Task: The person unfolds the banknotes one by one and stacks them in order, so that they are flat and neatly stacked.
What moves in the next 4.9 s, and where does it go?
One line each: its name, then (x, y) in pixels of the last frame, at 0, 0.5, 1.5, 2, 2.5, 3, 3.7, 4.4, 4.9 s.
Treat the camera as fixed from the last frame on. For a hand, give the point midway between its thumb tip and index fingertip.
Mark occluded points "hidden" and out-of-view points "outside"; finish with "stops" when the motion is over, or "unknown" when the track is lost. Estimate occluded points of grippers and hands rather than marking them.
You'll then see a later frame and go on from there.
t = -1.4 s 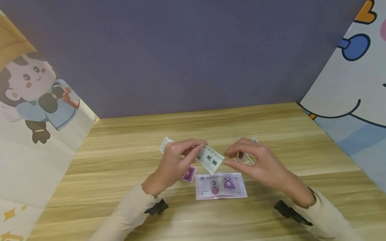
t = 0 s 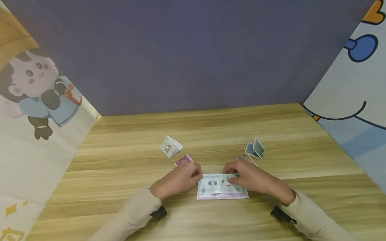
whitish 1-yuan toy banknote: (171, 147) (171, 147) (171, 147) (171, 147) (171, 147) (171, 147) (170, 148) (172, 156) (171, 151)
left hand: (203, 179) (206, 181) (216, 199) (217, 197) (205, 171) (176, 142) (166, 142) (169, 154) (170, 147)
right hand: (228, 180) (229, 185) (230, 189) (230, 188) (227, 176) (203, 153) (178, 138) (179, 148) (176, 146)

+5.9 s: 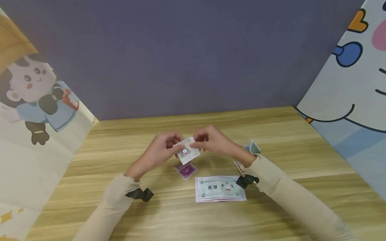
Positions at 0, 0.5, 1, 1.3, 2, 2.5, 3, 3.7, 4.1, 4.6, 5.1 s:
whitish 1-yuan toy banknote: (187, 151) (207, 165) (211, 163) (212, 165) (217, 162) (212, 171) (219, 183) (222, 188) stops
left hand: (186, 147) (204, 162) (209, 160) (210, 160) (207, 162) (207, 166) (208, 178) (210, 190) stops
right hand: (193, 147) (211, 155) (217, 156) (218, 158) (225, 155) (230, 164) (240, 176) (240, 185) (240, 185) (239, 187) (239, 188)

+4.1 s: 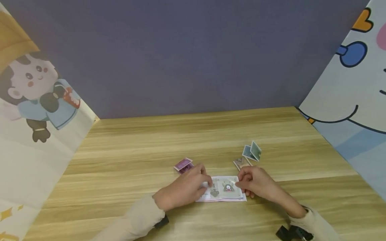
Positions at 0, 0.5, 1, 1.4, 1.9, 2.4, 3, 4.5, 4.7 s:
magenta toy banknote: (184, 165) (184, 165) (184, 165) (184, 165) (184, 165) (184, 165) (182, 168) (195, 155) (201, 157)
left hand: (211, 190) (212, 191) (213, 191) (213, 191) (211, 180) (192, 161) (185, 164) (194, 155) (200, 158)
right hand: (240, 185) (239, 188) (239, 188) (239, 188) (235, 180) (214, 169) (191, 174) (203, 151) (206, 154)

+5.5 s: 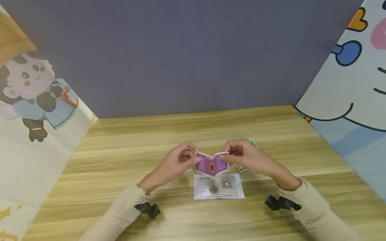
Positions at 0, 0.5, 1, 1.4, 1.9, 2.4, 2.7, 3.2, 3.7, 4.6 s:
magenta toy banknote: (212, 165) (216, 174) (219, 184) stops
left hand: (201, 159) (202, 171) (206, 182) (205, 184) (207, 182) (207, 185) (207, 185) (206, 187) (205, 178) (242, 146)
right hand: (225, 160) (234, 171) (235, 179) (234, 181) (233, 182) (228, 181) (228, 183) (243, 160) (256, 144) (254, 150)

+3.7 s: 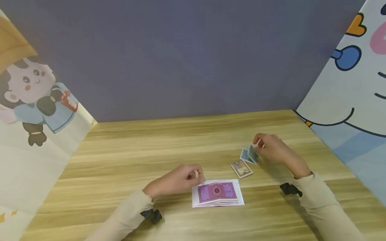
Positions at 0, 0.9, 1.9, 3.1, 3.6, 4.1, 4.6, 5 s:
dark green toy banknote: (250, 155) (247, 154) (228, 154) (211, 173) (212, 173) (213, 171) (220, 174) (219, 188)
left hand: (204, 183) (242, 150) (223, 155) (207, 171) (206, 172) (205, 172) (202, 176) (200, 188)
right hand: (256, 149) (253, 154) (232, 143) (213, 162) (213, 161) (216, 161) (230, 168) (227, 184)

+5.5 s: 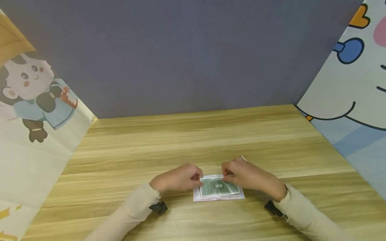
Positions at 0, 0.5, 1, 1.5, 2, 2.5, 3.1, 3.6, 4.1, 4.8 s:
tan brown toy banknote: (241, 165) (241, 165) (241, 166) (241, 166) (241, 168) (236, 160) (217, 163) (213, 163) (208, 168) (207, 170)
left hand: (202, 188) (202, 182) (204, 186) (206, 186) (208, 183) (210, 181) (212, 167) (205, 168) (204, 172) (202, 165)
right hand: (226, 181) (219, 188) (228, 174) (240, 160) (242, 165) (240, 160) (225, 163) (210, 149) (208, 158) (212, 161)

